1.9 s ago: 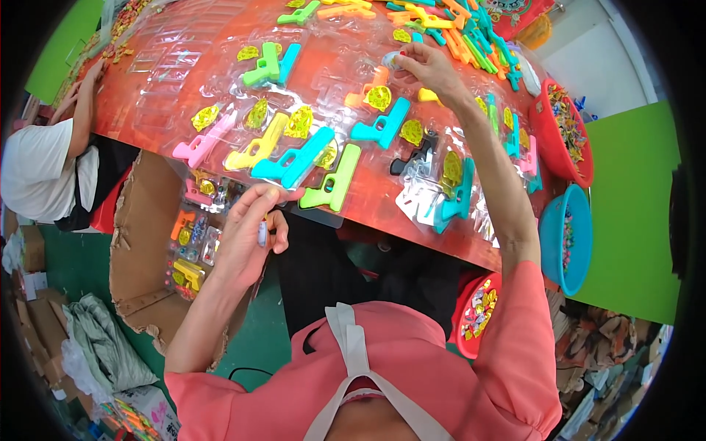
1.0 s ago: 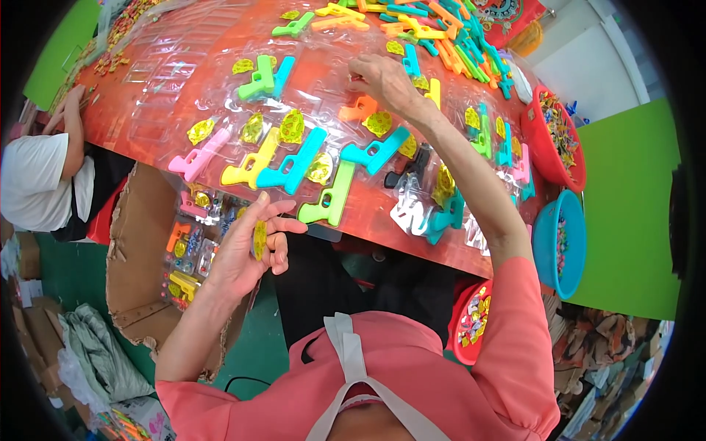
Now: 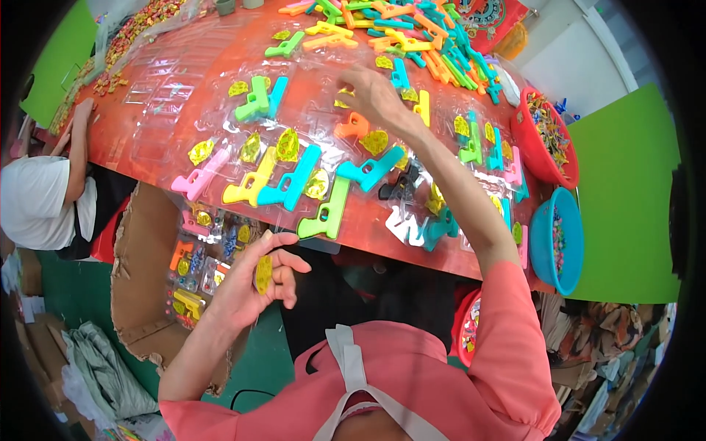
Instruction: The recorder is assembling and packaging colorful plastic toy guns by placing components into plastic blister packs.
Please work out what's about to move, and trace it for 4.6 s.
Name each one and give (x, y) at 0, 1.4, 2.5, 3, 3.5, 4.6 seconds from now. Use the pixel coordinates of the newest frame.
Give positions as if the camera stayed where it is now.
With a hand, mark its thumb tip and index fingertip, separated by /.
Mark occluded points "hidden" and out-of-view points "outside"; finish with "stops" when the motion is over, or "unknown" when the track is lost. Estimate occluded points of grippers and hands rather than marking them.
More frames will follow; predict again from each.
yellow plastic badge: (264, 273) (332, 33) (298, 26) (274, 44) hidden hidden
blister pack with orange toy gun: (327, 42) (327, 42) (322, 36) (284, 55) stops
left hand: (262, 232)/(292, 239) (302, 65)/(300, 70) (260, 30)/(264, 36) (215, 47)/(209, 43) (283, 111)/(289, 98) (452, 304)/(451, 298)
right hand: (334, 100)/(338, 88) (330, 35)/(330, 30) (325, 27)/(332, 33) (301, 43)/(302, 48) (597, 112)/(592, 111) (479, 302)/(483, 297)

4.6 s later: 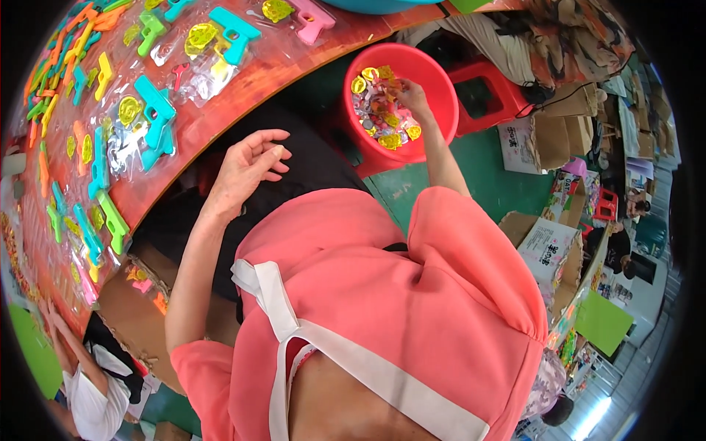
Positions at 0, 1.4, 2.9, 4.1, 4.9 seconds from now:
handful of yellow plastic badges: (399, 97) (90, 53) (45, 224) (45, 206) (53, 127)
yellow plastic badge: hidden hidden (49, 103) (54, 83) (67, 75)
blister pack with teal toy gun: (79, 84) (79, 84) (79, 84) (79, 84) (64, 97)
left hand: (282, 146)/(288, 136) (90, 98)/(107, 81) (44, 229)/(47, 220) (43, 203)/(48, 199) (51, 129)/(55, 123)
right hand: (392, 90)/(394, 82) (81, 73)/(75, 65) (45, 101)/(46, 99) (54, 74)/(57, 71) (64, 69)/(67, 67)

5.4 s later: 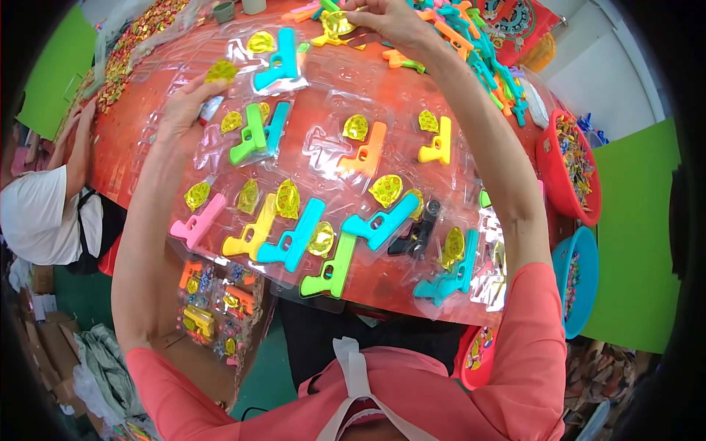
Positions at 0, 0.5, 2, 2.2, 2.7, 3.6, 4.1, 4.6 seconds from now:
handful of yellow plastic badges: (219, 77) (202, 102) (302, 71) (270, 80) (203, 206) (273, 213) (420, 192) (389, 198)
yellow plastic badge: (335, 23) (353, 64) hidden hidden hidden hidden hidden hidden
blister pack with teal toy gun: (279, 63) (259, 83) (358, 114) stops
blister pack with teal toy gun: hidden hidden hidden hidden hidden (511, 181) (511, 170) (432, 117)
left hand: (227, 83)/(227, 74) (203, 109)/(205, 102) (309, 81)/(302, 78) (275, 86)/(273, 89) (207, 209)/(213, 203) (267, 210)/(275, 202) (421, 193)/(420, 192) (387, 203)/(390, 197)
right hand: (349, 15)/(344, 15) (356, 58)/(356, 57) (439, 96)/(438, 95) (391, 123)/(391, 121) (293, 158)/(288, 140) (518, 150)/(525, 158) (516, 141)/(515, 146) (444, 87)/(447, 97)

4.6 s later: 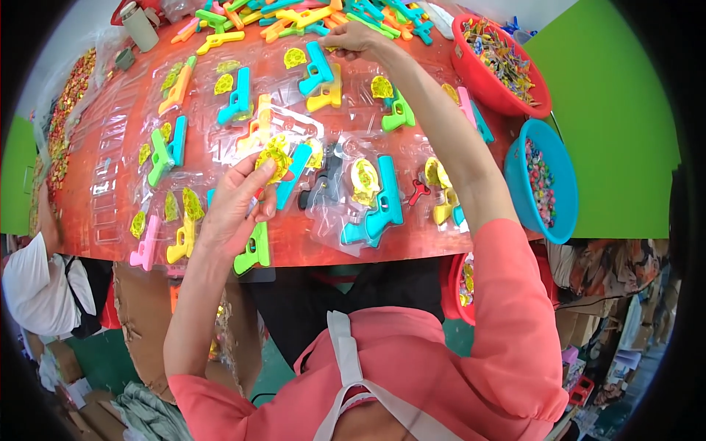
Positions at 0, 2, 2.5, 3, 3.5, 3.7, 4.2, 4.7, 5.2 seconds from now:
handful of yellow plastic badges: (274, 159) (315, 268) (342, 285) (351, 312) (450, 290) (489, 277) (493, 268) hidden hidden
left hand: (270, 164)/(277, 158) (308, 266)/(319, 251) (334, 285)/(339, 273) (335, 274)/(364, 275) (437, 267)/(458, 276) (456, 275)/(454, 267) (461, 271)/(462, 255) (404, 109)/(400, 95) (397, 135)/(396, 115)
right hand: (320, 38)/(330, 46) (466, 151)/(471, 140) (347, 300)/(338, 272) (356, 326)/(356, 304) (441, 291)/(445, 274) (484, 275)/(491, 261) (494, 271)/(500, 259) (474, 108)/(478, 104) (467, 105)/(467, 111)

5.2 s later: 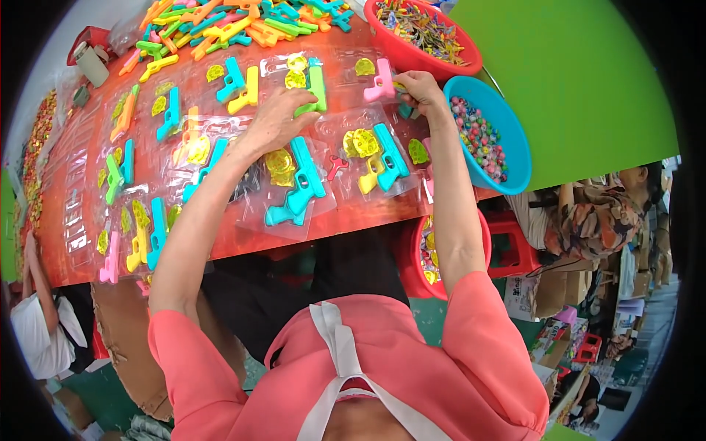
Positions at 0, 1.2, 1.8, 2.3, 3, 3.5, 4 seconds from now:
blister pack with pink toy gun: (379, 83) (364, 84) (275, 58) (296, 73) (322, 71) (303, 67) (322, 78)
yellow plastic badge: (399, 86) (392, 96) (378, 43) (381, 81) (389, 79) (382, 84) (380, 82)
left hand: (315, 117)/(313, 100) (313, 72)/(309, 76) (225, 64)/(229, 63) (246, 71)/(253, 70) (267, 69)/(274, 67) (246, 74)/(250, 74) (272, 83)/(273, 80)
right hand: (391, 78)/(392, 84) (383, 79)/(381, 88) (375, 41)/(370, 37) (385, 74)/(374, 70) (386, 73)/(381, 62) (384, 80)/(395, 78) (380, 82)/(390, 81)

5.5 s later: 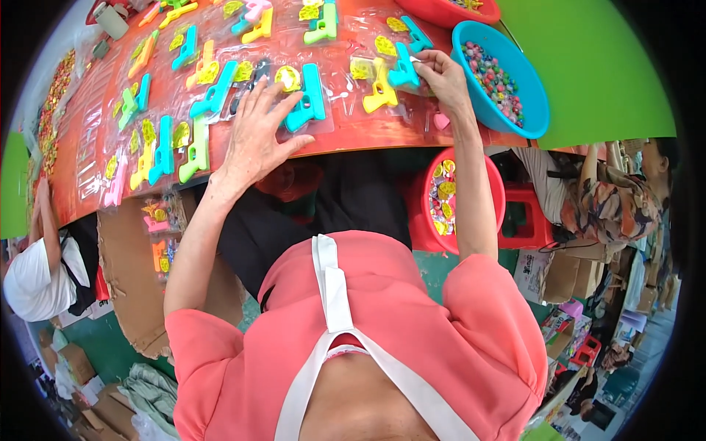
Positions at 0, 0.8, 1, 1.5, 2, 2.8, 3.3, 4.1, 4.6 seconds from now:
blister pack with teal toy gun: (402, 68) (399, 54) stops
handful of colorful marbles: hidden hidden hidden hidden hidden (477, 84) (492, 48) (266, 45) (324, 24)
handful of colorful marbles: hidden hidden hidden hidden hidden (502, 81) (532, 75) (424, 46) (411, 11)
left hand: (304, 137)/(299, 94) (323, 192)/(324, 169) (322, 203)/(322, 184) (300, 221)/(296, 204) (404, 154)/(411, 133) (472, 93)/(480, 80) (502, 25)/(505, 37) (288, 13)/(296, 17) (351, 3)/(350, 7)
right hand: (414, 64)/(414, 59) (437, 124)/(449, 107) (429, 117)/(440, 100) (506, 118)/(514, 106) (510, 90)/(518, 79) (495, 85)/(495, 78) (540, 60)/(536, 66) (409, 28)/(401, 30) (397, 19)/(399, 16)

